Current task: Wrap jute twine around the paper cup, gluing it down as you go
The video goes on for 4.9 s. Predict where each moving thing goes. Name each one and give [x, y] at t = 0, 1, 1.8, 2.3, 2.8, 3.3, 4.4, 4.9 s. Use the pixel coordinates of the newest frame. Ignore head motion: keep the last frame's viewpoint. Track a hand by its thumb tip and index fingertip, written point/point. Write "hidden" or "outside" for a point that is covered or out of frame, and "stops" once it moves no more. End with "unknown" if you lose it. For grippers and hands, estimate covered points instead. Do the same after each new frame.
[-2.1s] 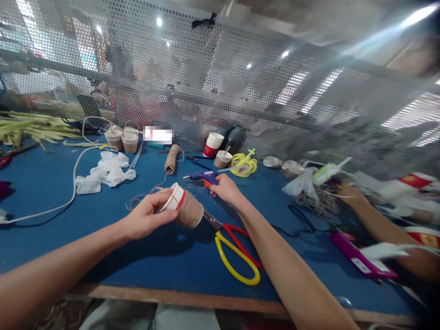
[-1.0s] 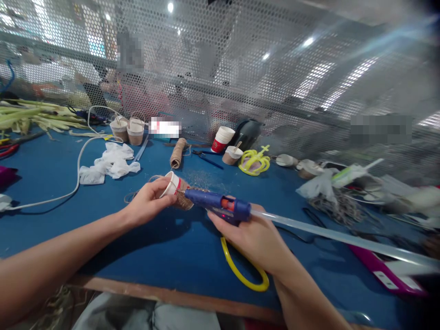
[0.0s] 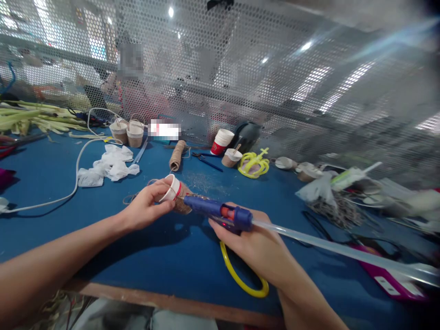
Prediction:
twine-wrapped paper cup: [177, 194] [180, 199] stops
blue hot glue gun: [221, 213] [232, 208] [234, 207] [232, 210] [233, 210] [229, 215] [237, 210] [234, 212]
left hand: [176, 202]/[180, 205] [175, 207]/[180, 211] [175, 209]/[177, 214] stops
right hand: [213, 218]/[217, 225] [223, 214]/[219, 225] [226, 213]/[223, 225] [225, 217]/[222, 229] [225, 216]/[225, 231] [218, 223]/[221, 234] [228, 218]/[229, 236] [224, 221]/[224, 234]

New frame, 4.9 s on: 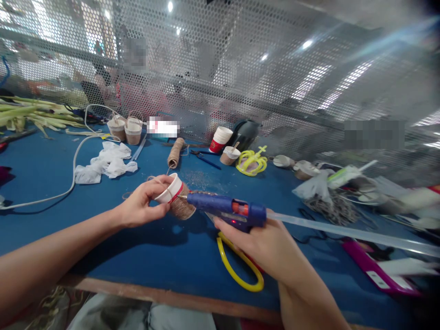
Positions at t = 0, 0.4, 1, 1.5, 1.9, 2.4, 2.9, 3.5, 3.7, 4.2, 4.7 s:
twine-wrapped paper cup: [177, 197] [180, 201] [177, 198] [177, 203] [179, 202] [181, 204] [181, 202] [182, 207] [183, 207] [181, 188] [180, 188]
blue hot glue gun: [230, 208] [233, 197] [213, 170] [210, 172] [206, 176] stops
strand of jute twine: [129, 193] [129, 193] [129, 193] [167, 174] [179, 166] [184, 171] [187, 170] [184, 172] [185, 172] [165, 174] [165, 174]
left hand: [172, 205]/[174, 210] [170, 209]/[169, 216] [170, 204]/[170, 207] [172, 207]/[175, 207] [172, 203]/[177, 201] [175, 209]/[181, 201] [175, 210]/[181, 202] [175, 215]/[185, 206] [176, 215]/[185, 206] [177, 201]/[179, 190] [177, 199]/[180, 190]
right hand: [220, 217]/[220, 230] [220, 209]/[233, 229] [211, 174]/[214, 182] [169, 177]/[176, 181] [183, 174]/[185, 176] [190, 179]/[192, 183] [194, 178]/[195, 183] [188, 182]/[190, 188] [188, 181]/[190, 188] [185, 188]/[181, 180] [177, 201]/[184, 179]

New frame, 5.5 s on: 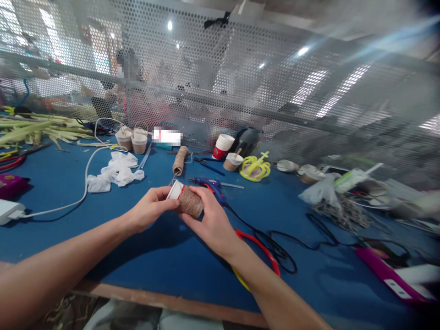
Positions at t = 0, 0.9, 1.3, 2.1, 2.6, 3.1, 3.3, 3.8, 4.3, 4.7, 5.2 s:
blue hot glue gun: [212, 185] [211, 185] [216, 172] [220, 198] [215, 203] [216, 203] [215, 204] [225, 200] [229, 204] stops
left hand: [181, 204]/[186, 199] [183, 206]/[188, 204] [184, 206]/[188, 206] [182, 206]/[185, 203] [181, 206]/[185, 204] [180, 206]/[185, 206] [180, 207]/[183, 207] [179, 207]/[183, 206] [178, 207]/[181, 210] stops
right hand: [184, 213]/[188, 190] [218, 183]/[219, 187] [218, 186]/[219, 179] [209, 207]/[216, 217] [209, 212]/[221, 227] [210, 213]/[215, 222] [210, 213]/[213, 221] [217, 210]/[223, 221] [220, 212]/[228, 224] [220, 213]/[231, 226] [222, 211]/[234, 228]

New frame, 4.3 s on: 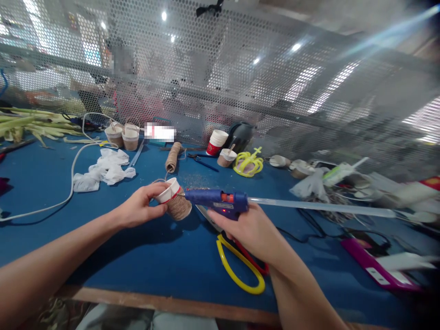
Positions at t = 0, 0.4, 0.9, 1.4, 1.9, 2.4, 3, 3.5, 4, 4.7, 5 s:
twine-wrapped paper cup: [175, 201] [175, 200] [175, 201] [173, 200] [175, 202] [175, 201] [176, 201] [176, 200] [175, 201] [178, 208] [180, 209]
blue hot glue gun: [220, 201] [221, 202] [223, 199] [211, 207] [223, 196] [220, 202] [223, 197] [220, 178] [203, 179] stops
strand of jute twine: [164, 178] [164, 178] [164, 178] [164, 178] [164, 178] [164, 178] [164, 178] [164, 178] [164, 178] [178, 174] [184, 177]
right hand: [211, 209]/[219, 221] [211, 210]/[222, 223] [213, 208]/[225, 225] [206, 217]/[203, 218] [212, 205]/[228, 224] [210, 212]/[217, 224] [213, 206]/[223, 222] [213, 187]/[218, 191] [202, 177]/[207, 182] [183, 182]/[185, 183] [190, 184]/[193, 188]

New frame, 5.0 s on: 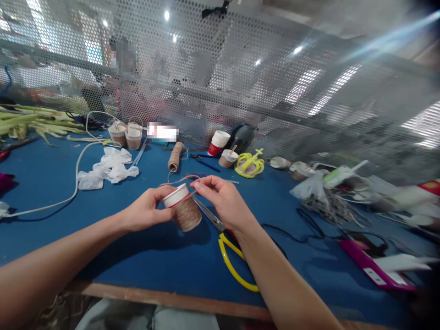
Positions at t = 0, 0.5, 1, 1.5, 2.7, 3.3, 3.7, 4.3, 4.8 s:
twine-wrapped paper cup: [184, 208] [185, 212] [186, 211] [188, 209] [184, 211] [178, 207] [184, 202] [180, 205] [177, 200]
blue hot glue gun: [197, 181] [197, 181] [197, 181] [197, 181] [197, 181] [197, 181] [197, 181] [215, 169] [219, 193]
strand of jute twine: [188, 177] [187, 179] [187, 180] [183, 181] [170, 177] stops
right hand: [194, 184]/[196, 187] [193, 188]/[196, 192] [193, 187]/[193, 195] [194, 184]/[193, 193] [189, 194]/[188, 199] [183, 200]/[184, 204] [210, 179]/[211, 182] [214, 181]/[215, 177] [208, 204]/[215, 214]

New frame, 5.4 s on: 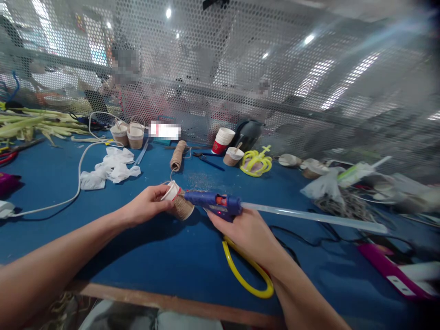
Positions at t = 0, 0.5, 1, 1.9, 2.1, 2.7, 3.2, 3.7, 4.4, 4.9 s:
right hand: [212, 212]/[210, 218] [212, 213]/[211, 219] [215, 210]/[210, 213] [219, 212]/[210, 216] [219, 212]/[211, 217] [218, 209]/[212, 214] [219, 211]/[211, 214] [218, 209]/[216, 217] [219, 212]/[212, 220] [219, 218]/[210, 222]

